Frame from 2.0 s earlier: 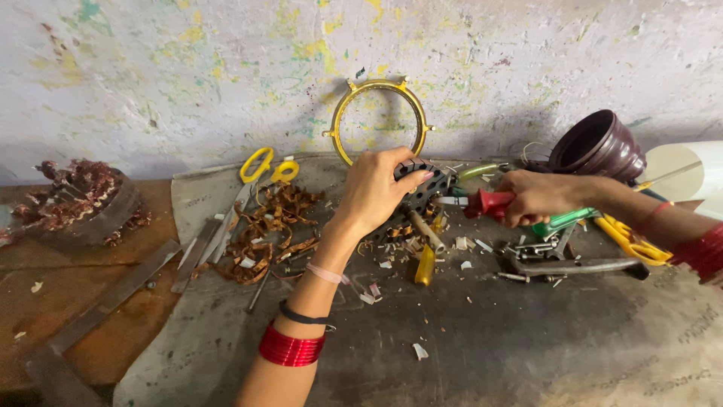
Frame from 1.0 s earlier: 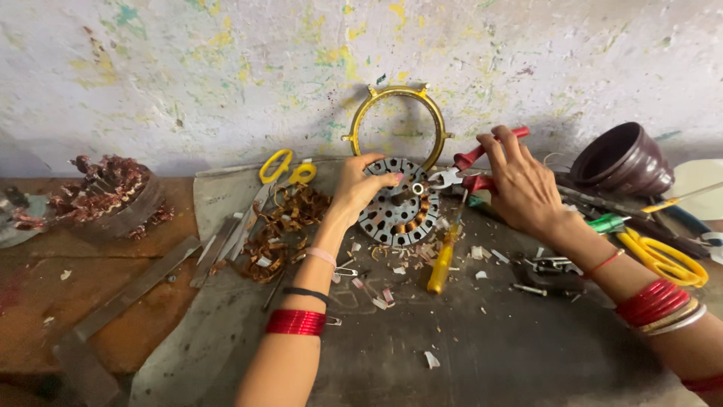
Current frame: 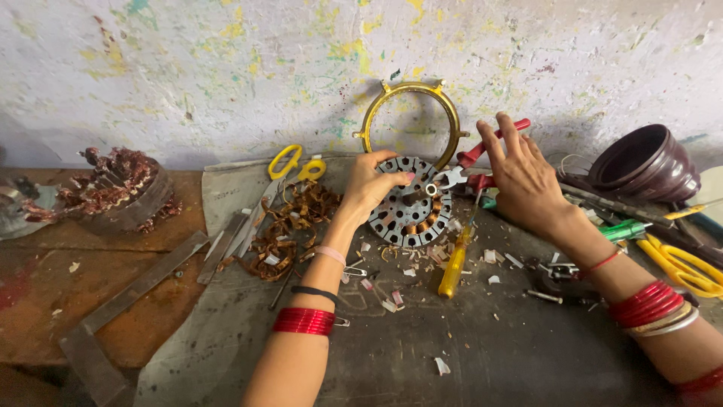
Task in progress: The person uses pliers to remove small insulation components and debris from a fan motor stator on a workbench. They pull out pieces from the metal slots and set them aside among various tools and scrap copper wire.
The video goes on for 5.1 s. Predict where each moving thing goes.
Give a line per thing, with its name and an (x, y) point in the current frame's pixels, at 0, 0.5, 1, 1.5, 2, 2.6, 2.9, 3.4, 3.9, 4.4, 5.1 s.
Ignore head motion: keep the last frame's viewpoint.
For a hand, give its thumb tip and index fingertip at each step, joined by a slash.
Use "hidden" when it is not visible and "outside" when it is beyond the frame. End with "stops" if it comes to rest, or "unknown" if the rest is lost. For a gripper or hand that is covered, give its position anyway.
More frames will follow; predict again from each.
red-handled pliers: (473, 171) (471, 174) (474, 179) (476, 185) (487, 182) (483, 169) (486, 190) (480, 188) (475, 192) (477, 190) (480, 188)
left hand: (410, 178)/(395, 154) (412, 180)/(401, 155) (412, 180)/(400, 154) (415, 177)/(408, 161) (416, 177)/(402, 154) (412, 178)/(408, 161) (410, 174)/(404, 159) (404, 169)/(398, 161) (409, 168)/(394, 154) (406, 160)/(399, 164) (404, 159)/(403, 161)
right hand: (503, 178)/(488, 119) (500, 178)/(474, 137) (489, 182)/(490, 156) (505, 196)/(481, 191) (510, 210)/(505, 209) (495, 180)/(491, 146) (508, 206)/(493, 159) (511, 204)/(496, 158) (497, 205)/(494, 179) (513, 206)/(475, 171) (493, 194)/(490, 164)

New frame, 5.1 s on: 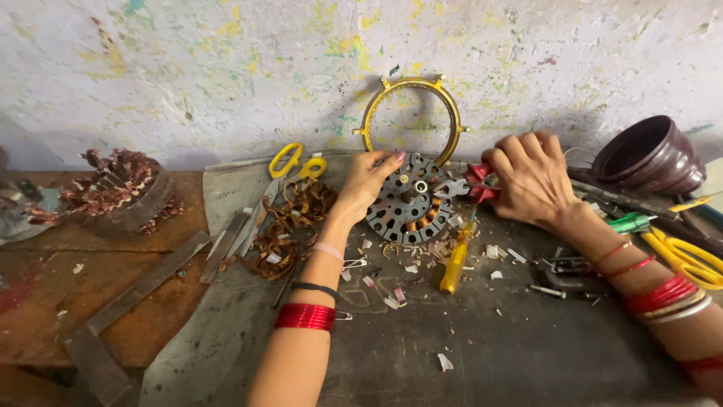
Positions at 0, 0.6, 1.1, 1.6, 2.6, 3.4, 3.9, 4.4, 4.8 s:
red-handled pliers: (480, 184) (492, 177) (482, 182) (475, 189) (483, 189) (477, 190) (480, 190) (501, 168) (498, 171)
right hand: (494, 190)/(490, 159) (505, 176)/(501, 156) (511, 189)/(491, 152) (498, 190)/(494, 169) (495, 188)/(492, 166) (483, 195)/(499, 179) (508, 197)/(498, 184) (512, 191)/(508, 182) (500, 182)/(502, 149)

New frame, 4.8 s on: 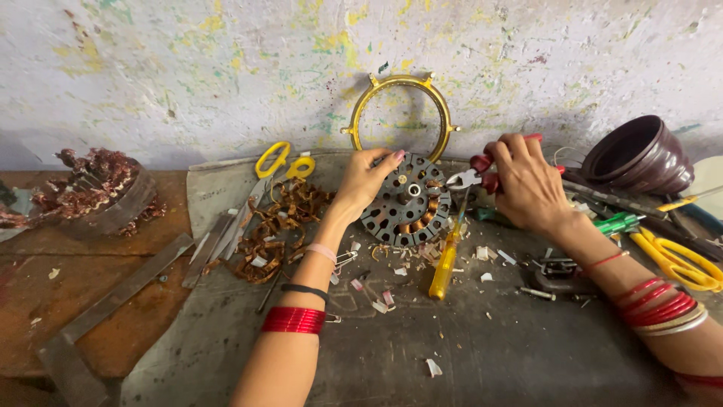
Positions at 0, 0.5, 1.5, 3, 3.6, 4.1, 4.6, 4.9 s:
round fan motor stator with shaft: (406, 200) (405, 201) (403, 200) (395, 194) (400, 189) (400, 188) (385, 177) (391, 178)
red-handled pliers: (488, 173) (488, 176) (499, 158) (471, 178) (477, 169) (480, 169) (477, 171) (473, 171)
left hand: (401, 155)/(403, 162) (407, 163)/(401, 162) (399, 159)/(397, 161) (387, 155)/(384, 159) (389, 143)/(385, 153) (388, 145)/(385, 154) (372, 134)/(370, 143) (385, 139)/(382, 141)
right hand: (490, 184)/(491, 151) (493, 192)/(493, 155) (497, 158)/(507, 147) (491, 193)/(488, 155) (486, 193)/(502, 148) (499, 192)/(509, 144) (485, 195)/(501, 153) (488, 194)/(498, 151)

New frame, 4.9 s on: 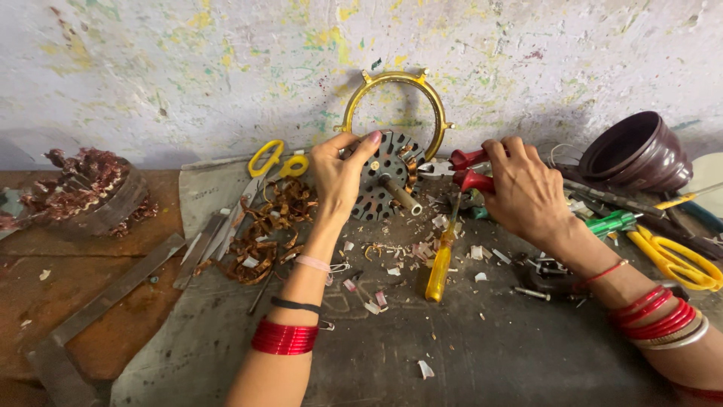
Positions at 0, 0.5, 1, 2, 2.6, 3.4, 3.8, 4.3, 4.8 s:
left hand: (376, 137)/(373, 139) (387, 138)/(383, 141) (386, 140)/(383, 144) (388, 140)/(385, 144) (400, 144)/(392, 155) (396, 152)/(389, 150) (395, 155)/(390, 161) (395, 158)/(392, 156) (395, 159)/(392, 152)
right hand: (482, 192)/(492, 149) (481, 194)/(492, 155) (488, 193)/(498, 172) (491, 191)/(490, 160) (484, 192)/(491, 170) (486, 199)/(486, 169) stops

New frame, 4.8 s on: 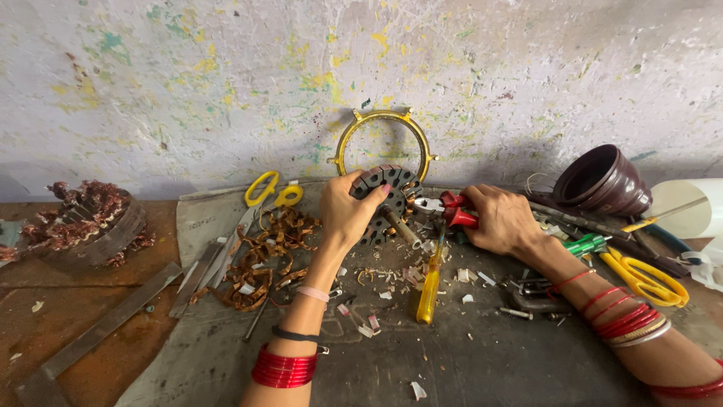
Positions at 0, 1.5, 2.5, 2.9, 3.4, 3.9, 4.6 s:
left hand: (386, 187)/(383, 181) (407, 193)/(398, 186) (383, 201)/(387, 182) (384, 206)/(390, 182) (385, 207)/(392, 181) (388, 201)/(392, 182) (394, 179)/(399, 183)

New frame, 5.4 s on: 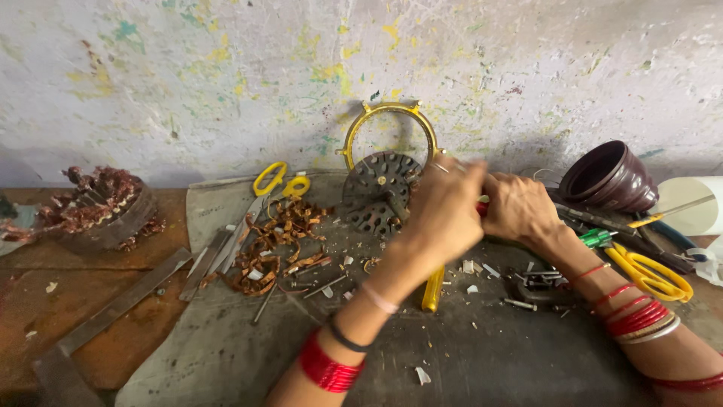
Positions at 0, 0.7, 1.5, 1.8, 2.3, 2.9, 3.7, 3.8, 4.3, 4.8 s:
round fan motor stator with shaft: (383, 193) (383, 193) (383, 193) (383, 193) (383, 193) (383, 193) (395, 193) stops
red-handled pliers: (481, 205) (490, 208) (493, 206) (495, 208) (493, 205) (467, 195) (466, 197) (467, 198) (466, 204) (466, 198)
left hand: (461, 202)/(472, 173) (471, 197)/(475, 183) (479, 189)/(481, 190) (478, 190)/(479, 195) (478, 192)/(478, 185) (406, 127)/(394, 123) (408, 156)/(391, 152) (408, 155)/(390, 152) (411, 158)/(398, 156) (409, 156)/(392, 153)
right hand: (484, 211)/(490, 190) (486, 210)/(491, 182) (491, 201)/(500, 185) (491, 206)/(503, 188) (486, 201)/(494, 178) (472, 212)/(496, 191) (481, 207)/(485, 184) (478, 211)/(480, 184) (485, 215)/(473, 191) (484, 204)/(474, 185)

